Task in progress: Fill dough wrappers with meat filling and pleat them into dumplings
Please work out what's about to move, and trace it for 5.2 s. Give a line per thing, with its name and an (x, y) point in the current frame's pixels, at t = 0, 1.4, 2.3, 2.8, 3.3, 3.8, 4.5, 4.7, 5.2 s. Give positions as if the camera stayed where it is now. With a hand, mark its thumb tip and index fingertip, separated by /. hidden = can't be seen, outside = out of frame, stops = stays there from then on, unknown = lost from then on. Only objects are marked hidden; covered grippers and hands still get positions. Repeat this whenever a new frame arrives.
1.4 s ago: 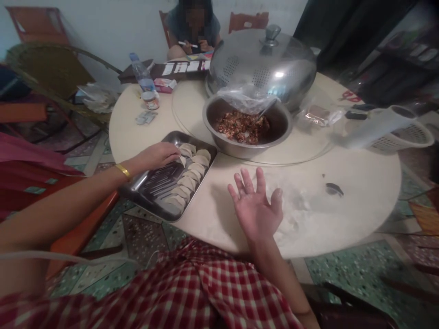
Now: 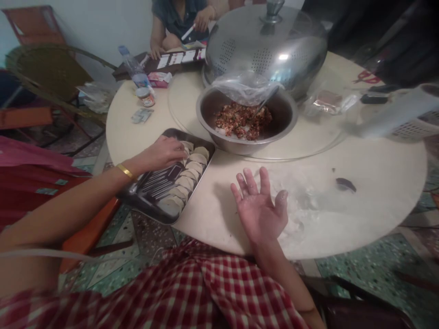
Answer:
round dough wrapper: hidden hidden (264, 212) (264, 212) (264, 212) (267, 211) (263, 208) (267, 207) (249, 195)
left hand: (183, 158)/(185, 158) (173, 158)/(168, 159) (227, 216)/(226, 216) (266, 200)/(267, 197) (267, 201)/(265, 199) (267, 202)/(265, 204) (268, 201)/(271, 197) (269, 203)/(266, 208) (238, 175)/(264, 181)
right hand: (287, 187)/(263, 169) (284, 188)/(263, 172) (372, 268)/(362, 237) (308, 237)/(307, 225) (300, 229)/(298, 217) (292, 225)/(291, 212) (275, 204)/(278, 186) (280, 195)/(280, 176) (255, 212)/(243, 204)

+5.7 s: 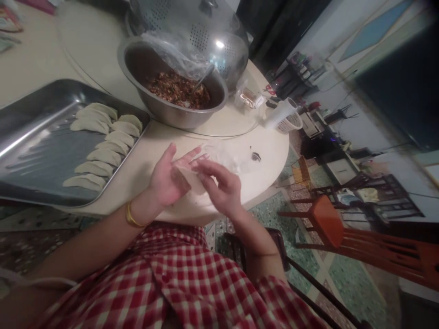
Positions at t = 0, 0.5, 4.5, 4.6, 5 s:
round dough wrapper: (193, 177) (191, 157) hidden (166, 134) (172, 140)
metal spoon: (202, 80) (202, 80) (195, 82) (200, 81) (186, 111)
right hand: (198, 174)/(191, 165) (204, 143)/(202, 132) (212, 60)/(209, 71) (220, 54)/(217, 67) (220, 90)/(211, 97)

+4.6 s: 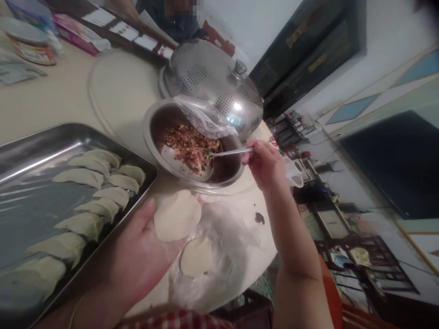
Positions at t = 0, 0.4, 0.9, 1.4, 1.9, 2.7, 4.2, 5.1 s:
round dough wrapper: (177, 216) (180, 214) (180, 214) (181, 214) (182, 214) (188, 219) (193, 227) (185, 218)
metal spoon: (226, 154) (210, 216) (210, 220) (219, 210) (213, 229) (221, 224) (226, 159) (219, 147)
left hand: (162, 200)/(189, 190) (163, 198)/(188, 189) (158, 196)/(189, 188) (162, 196)/(192, 190) (166, 196)/(192, 193) (175, 196)/(203, 198) (185, 205)/(208, 207) (170, 203)/(193, 198)
right hand: (254, 139)/(247, 147) (262, 202)/(247, 203) (263, 230)/(250, 226) (269, 217)/(258, 214) (261, 258)/(246, 254) (242, 272)/(232, 255) (233, 154)/(224, 153) (228, 129)/(224, 140)

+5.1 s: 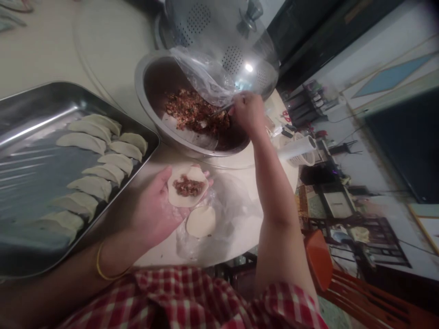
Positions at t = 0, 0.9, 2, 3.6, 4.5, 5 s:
round dough wrapper: (187, 186) (210, 215) (214, 249) hidden (209, 223) (207, 225)
metal spoon: (224, 112) (233, 104) stops
left hand: (172, 171)/(195, 168) (206, 193)/(223, 191) (210, 221)/(230, 217) unknown
right hand: (234, 93)/(230, 107) (292, 211)/(285, 205) (240, 276)/(227, 230) outside/(207, 262) (271, 248)/(260, 223) (212, 266)/(216, 236)

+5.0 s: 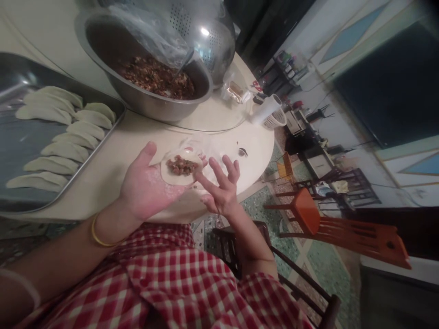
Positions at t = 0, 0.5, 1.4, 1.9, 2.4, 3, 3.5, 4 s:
round dough wrapper: (181, 167) (180, 167) (178, 166) (178, 166) (177, 162) (181, 163) (183, 163) (174, 162)
right hand: (193, 199)/(191, 175) (164, 217)/(165, 180) (165, 221)/(164, 190) (201, 204)/(185, 188) (219, 186)/(209, 173) (242, 157)/(235, 158) (172, 191)/(169, 166) (172, 205)/(170, 181)

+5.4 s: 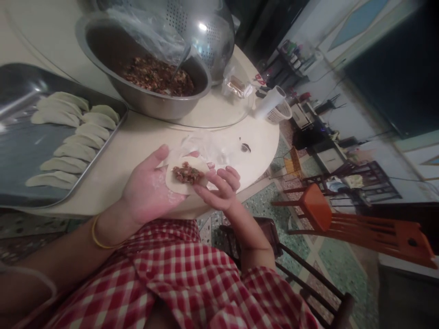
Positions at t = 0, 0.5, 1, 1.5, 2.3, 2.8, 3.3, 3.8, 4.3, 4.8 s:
round dough wrapper: (187, 175) (187, 182) (188, 181) (190, 177) (183, 176) (176, 173) (169, 170) (164, 170) (162, 170) (157, 170)
left hand: (175, 147)/(199, 152) (194, 172)/(204, 166) (197, 177)/(204, 173) (195, 173)/(193, 149) (186, 170)/(186, 163) (174, 169)/(175, 168) (166, 166)/(167, 169) (166, 168)/(163, 173) (163, 166)/(163, 174) (154, 169)/(154, 173)
right hand: (194, 189)/(187, 193) (189, 193)/(186, 198) (198, 186)/(194, 185) (186, 186)/(185, 164) (182, 180)/(183, 172) (182, 173)/(179, 170) (179, 169)/(176, 163) (174, 170)/(166, 168) (170, 171)/(169, 170) (171, 168)/(166, 162)

